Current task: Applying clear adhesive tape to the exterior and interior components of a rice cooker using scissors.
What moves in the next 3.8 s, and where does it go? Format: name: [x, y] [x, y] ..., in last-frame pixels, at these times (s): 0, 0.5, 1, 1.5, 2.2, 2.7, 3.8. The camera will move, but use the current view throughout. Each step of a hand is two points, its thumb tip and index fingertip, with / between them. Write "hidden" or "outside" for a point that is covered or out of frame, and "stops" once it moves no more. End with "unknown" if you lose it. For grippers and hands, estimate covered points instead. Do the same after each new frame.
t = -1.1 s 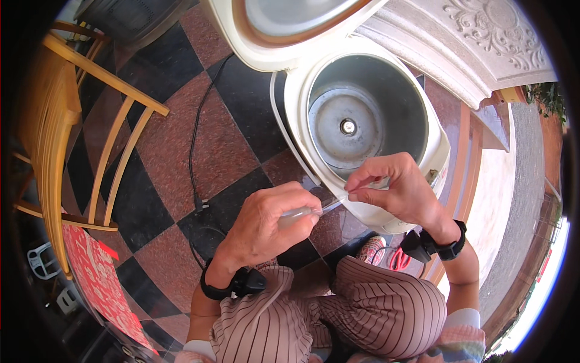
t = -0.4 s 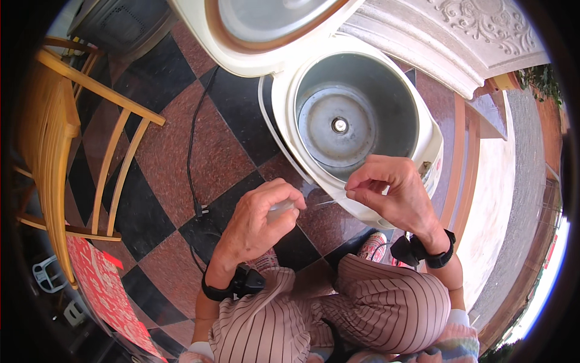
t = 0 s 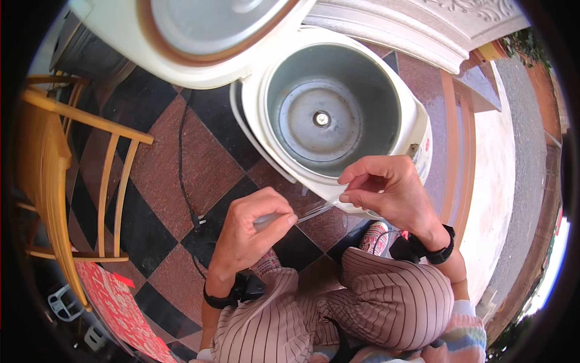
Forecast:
clear adhesive tape: [297, 217] [280, 206] [278, 191] [286, 196] [264, 190] [250, 178] [283, 188]
red-handled scissors: [405, 235] [405, 235] [405, 235] [408, 232] [483, 219] [335, 231] [335, 230]
left hand: [291, 219]/[288, 218] [269, 211]/[273, 215] [255, 201]/[263, 206] [262, 212]/[271, 212] [243, 207]/[256, 204] [233, 200]/[246, 197] [254, 207]/[268, 203]
right hand: [348, 195]/[347, 188] [390, 173]/[389, 168] [416, 236]/[419, 232] [401, 243]/[411, 236] [453, 242]/[410, 221] [343, 243]/[337, 244] [335, 246]/[338, 248]

